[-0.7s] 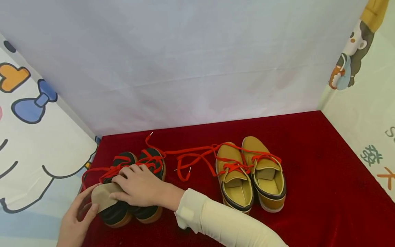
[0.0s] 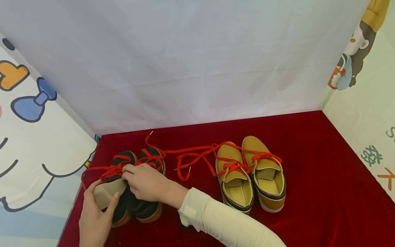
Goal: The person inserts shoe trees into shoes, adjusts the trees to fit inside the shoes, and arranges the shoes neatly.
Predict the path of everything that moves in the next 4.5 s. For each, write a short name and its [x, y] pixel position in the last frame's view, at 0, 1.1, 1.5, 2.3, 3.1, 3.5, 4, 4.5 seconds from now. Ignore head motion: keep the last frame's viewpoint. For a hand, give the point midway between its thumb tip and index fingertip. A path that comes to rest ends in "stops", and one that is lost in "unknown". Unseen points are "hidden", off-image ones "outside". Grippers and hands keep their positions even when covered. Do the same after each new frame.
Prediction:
left hand: [110, 182] [118, 182] [110, 181] [108, 183] [111, 181] stops
right hand: [128, 178] [128, 174] [122, 178] [119, 178] [122, 180] [123, 176] stops

